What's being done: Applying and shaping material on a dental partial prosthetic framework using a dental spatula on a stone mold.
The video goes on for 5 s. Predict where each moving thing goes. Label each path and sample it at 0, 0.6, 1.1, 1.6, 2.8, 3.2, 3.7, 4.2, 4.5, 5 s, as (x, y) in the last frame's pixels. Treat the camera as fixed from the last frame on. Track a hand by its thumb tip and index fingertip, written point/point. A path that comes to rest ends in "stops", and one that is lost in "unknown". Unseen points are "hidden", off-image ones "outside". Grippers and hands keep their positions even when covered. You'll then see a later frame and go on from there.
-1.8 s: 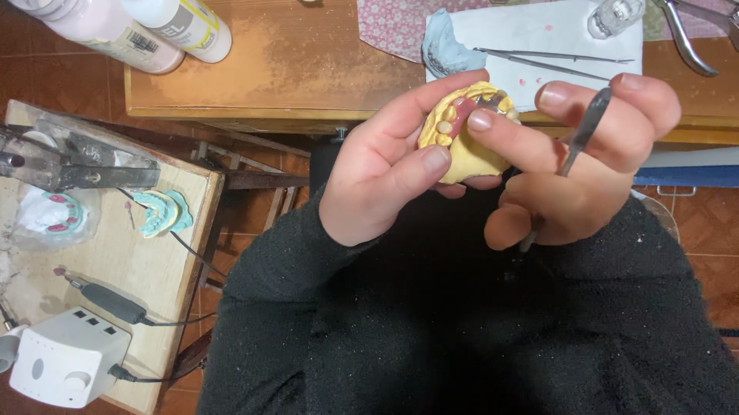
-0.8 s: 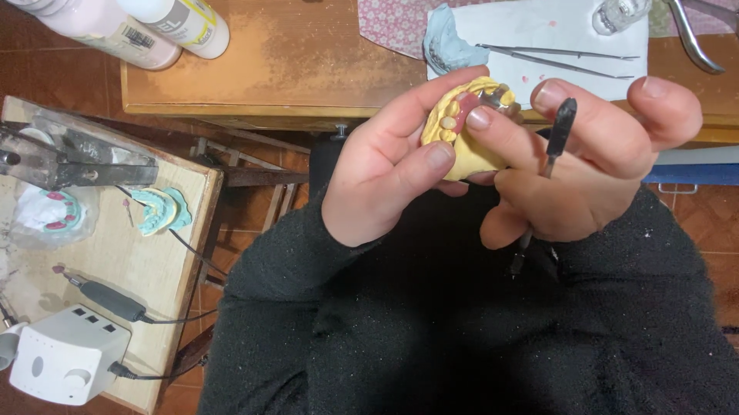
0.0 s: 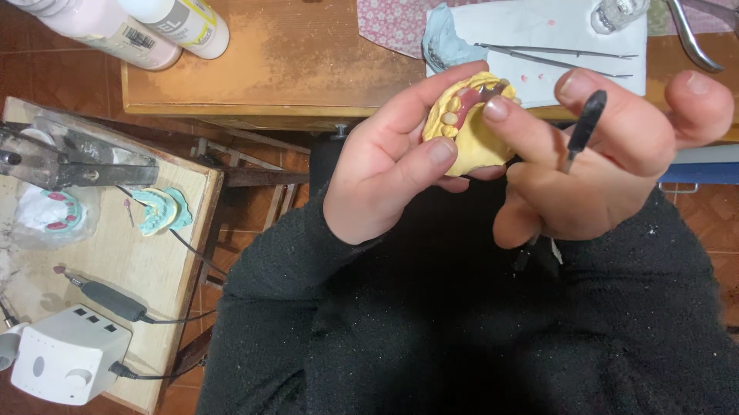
yellow stone dental mold with partial denture: (470, 126) (477, 132) (472, 140) (483, 139) (470, 107) stops
metal dental spatula: (562, 179) (590, 161) (712, 72) (667, 63) (549, 173) (557, 170) (552, 172) (546, 174) stops
left hand: (446, 146)/(465, 77) (447, 148)/(473, 84) (428, 147)/(477, 83) (437, 144)/(487, 88) (441, 151)/(450, 61) (441, 154)/(453, 62) (440, 154)/(446, 66) (441, 155)/(446, 61) (440, 156)/(449, 63) (437, 155)/(442, 62)
right hand: (491, 215)/(498, 119) (521, 220)/(512, 119) (717, 27)/(707, 21) (658, 47)/(658, 38) (442, 166)/(510, 180) (447, 157)/(516, 163) (443, 158)/(505, 165) (442, 159)/(481, 160) (446, 164)/(481, 160) (446, 162)/(501, 173)

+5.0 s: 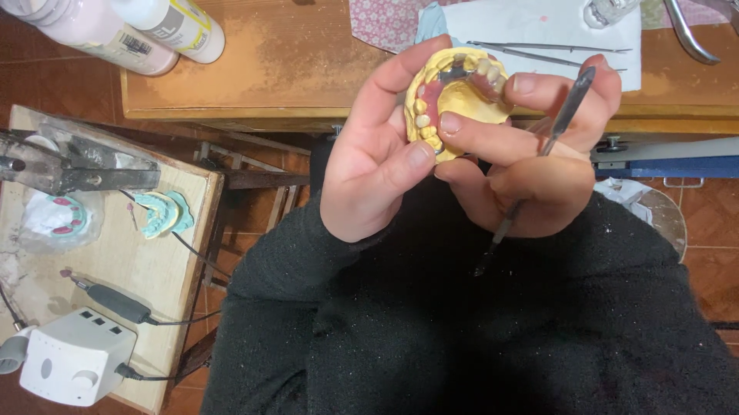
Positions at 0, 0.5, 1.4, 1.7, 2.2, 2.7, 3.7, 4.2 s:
yellow stone dental mold with partial denture: (458, 101) (458, 102) (461, 102) (460, 103) (461, 104) (453, 105) (448, 105) (441, 107)
metal dental spatula: (536, 171) (546, 161) (542, 168) (541, 169) (551, 161) (598, 156) (555, 134) (550, 139)
left hand: (426, 151)/(430, 58) (425, 150)/(429, 59) (428, 152)/(432, 59) (429, 152)/(433, 60) (433, 155)/(434, 55) (436, 152)/(433, 49) (391, 137)/(454, 85) (395, 143)/(443, 79)
right hand: (438, 158)/(493, 167) (437, 146)/(514, 153) (441, 146)/(503, 168) (438, 156)/(477, 145) (445, 154)/(510, 159) (534, 155)/(563, 127) (502, 121)/(513, 86) (501, 121)/(508, 89)

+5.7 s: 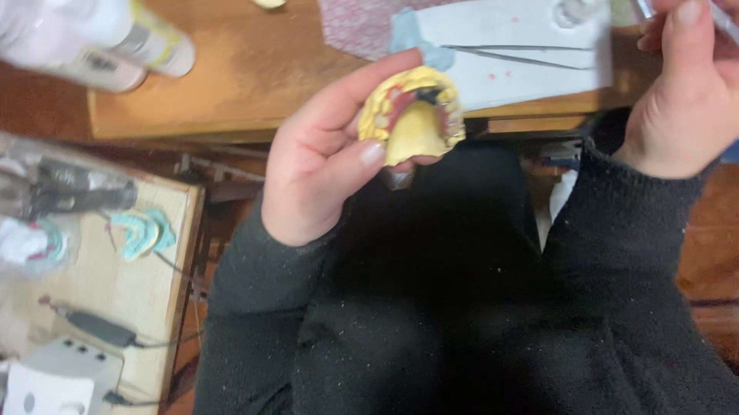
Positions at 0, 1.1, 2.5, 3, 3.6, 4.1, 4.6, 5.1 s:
yellow stone dental mold with partial denture: (412, 116) (457, 122) (457, 133) stops
metal dental spatula: (704, 12) (608, 142) (590, 147) (590, 148) (593, 148) (596, 148) (592, 155) (584, 156)
left hand: (383, 147)/(404, 61) (436, 161)/(450, 84) (435, 173)/(462, 79) stops
right hand: (677, 26)/(671, 16) (548, 145)/(598, 121) (534, 151)/(588, 131) (536, 154)/(588, 132) (539, 151)/(591, 131) (544, 145)/(595, 129) (542, 152)/(593, 136) (533, 163)/(584, 140)

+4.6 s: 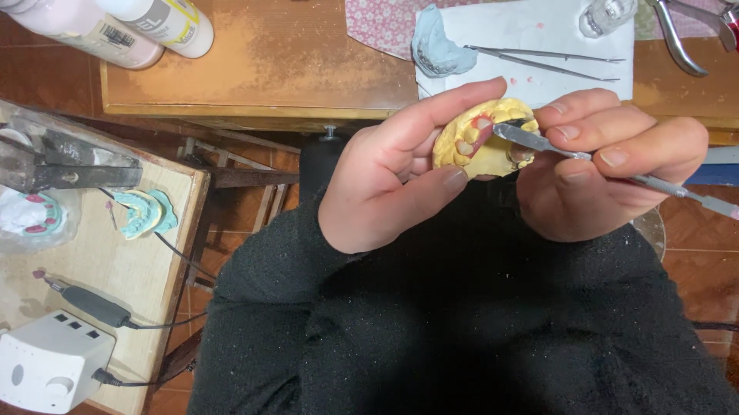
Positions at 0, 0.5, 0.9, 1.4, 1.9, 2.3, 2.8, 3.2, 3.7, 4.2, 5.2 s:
yellow stone dental mold with partial denture: (484, 137) (481, 138) (480, 137) (480, 137) (479, 137) (477, 139) (461, 126) (483, 132) (476, 127) (479, 121) (475, 127)
metal dental spatula: (618, 171) (609, 171) (606, 171) (602, 173) (599, 171) (591, 173) outside (668, 50) (644, 35) (696, 159) (727, 177)
left hand: (459, 178)/(494, 84) (458, 178)/(491, 85) (457, 179)/(491, 85) (458, 175)/(489, 83) (453, 174)/(477, 93) (450, 169)/(475, 91) (421, 137)/(452, 70) (439, 137)/(471, 75) (444, 162)/(458, 76) (455, 170)/(474, 66) (446, 172)/(465, 76)
right hand: (567, 164)/(619, 152) (556, 174)/(609, 155) (552, 173)/(607, 156) (545, 170)/(600, 156) (546, 173)/(599, 158) (532, 167)/(592, 160) outside/(724, 49) (658, 44)/(636, 44) (631, 45)/(628, 44) (633, 162)/(654, 127) (691, 151)/(656, 97)

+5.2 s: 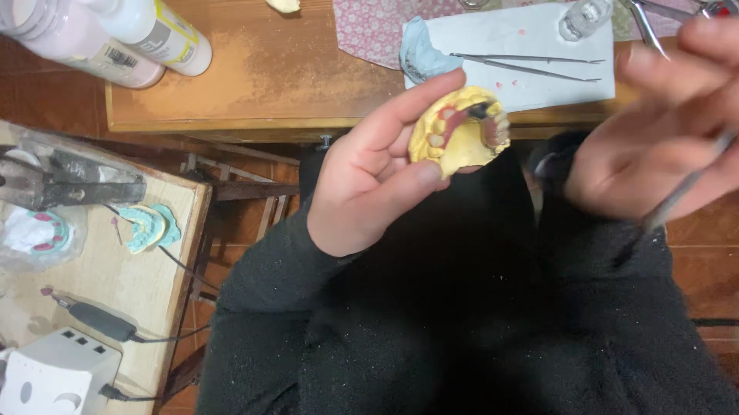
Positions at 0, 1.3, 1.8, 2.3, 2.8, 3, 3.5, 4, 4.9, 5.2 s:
metal dental spatula: (704, 167) (594, 222) (593, 226) (592, 223) (597, 202) (594, 201) (596, 196) (601, 182) (644, 191) (684, 166)
left hand: (434, 173)/(449, 81) (439, 171)/(451, 72) (446, 173)/(452, 72) (443, 171)/(450, 70) (441, 170)/(447, 72) (440, 170)/(445, 73) (438, 167)/(443, 75) (435, 168)/(439, 77) (420, 153)/(439, 80) (410, 147)/(439, 78)
right hand: (667, 143)/(634, 93) (509, 189)/(586, 176) (505, 192)/(583, 178) (504, 191)/(580, 172) (520, 177)/(594, 160) (517, 175)/(594, 159) (521, 166)/(586, 157) (534, 165)/(593, 148) (592, 162)/(633, 147) (631, 154)/(678, 136)

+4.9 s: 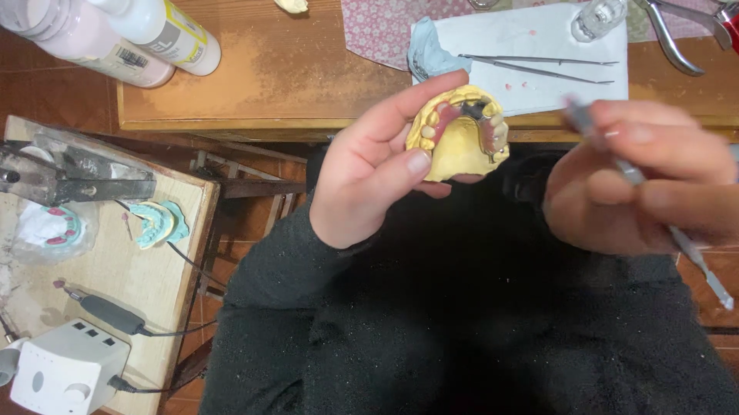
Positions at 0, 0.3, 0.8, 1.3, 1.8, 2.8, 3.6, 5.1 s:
yellow stone dental mold with partial denture: (458, 134) (457, 137) (431, 89) (454, 105) (461, 112) (467, 133) stops
metal dental spatula: (650, 198) (691, 174) (604, 175) (606, 184) (603, 195) (591, 232) (589, 232) (598, 230)
left hand: (424, 156)/(444, 83) (414, 150)/(445, 81) (398, 97)/(417, 53) (424, 106)/(447, 65) (434, 119)/(450, 74) (448, 177)/(464, 91) (454, 177)/(463, 95) (454, 179)/(459, 99)
right hand: (598, 168)/(639, 154) (638, 160)/(686, 143) (569, 142)/(600, 148) (576, 154)/(598, 167) (670, 61)/(660, 66) (517, 197)/(590, 184) (516, 195)/(582, 181) (517, 188)/(578, 176)

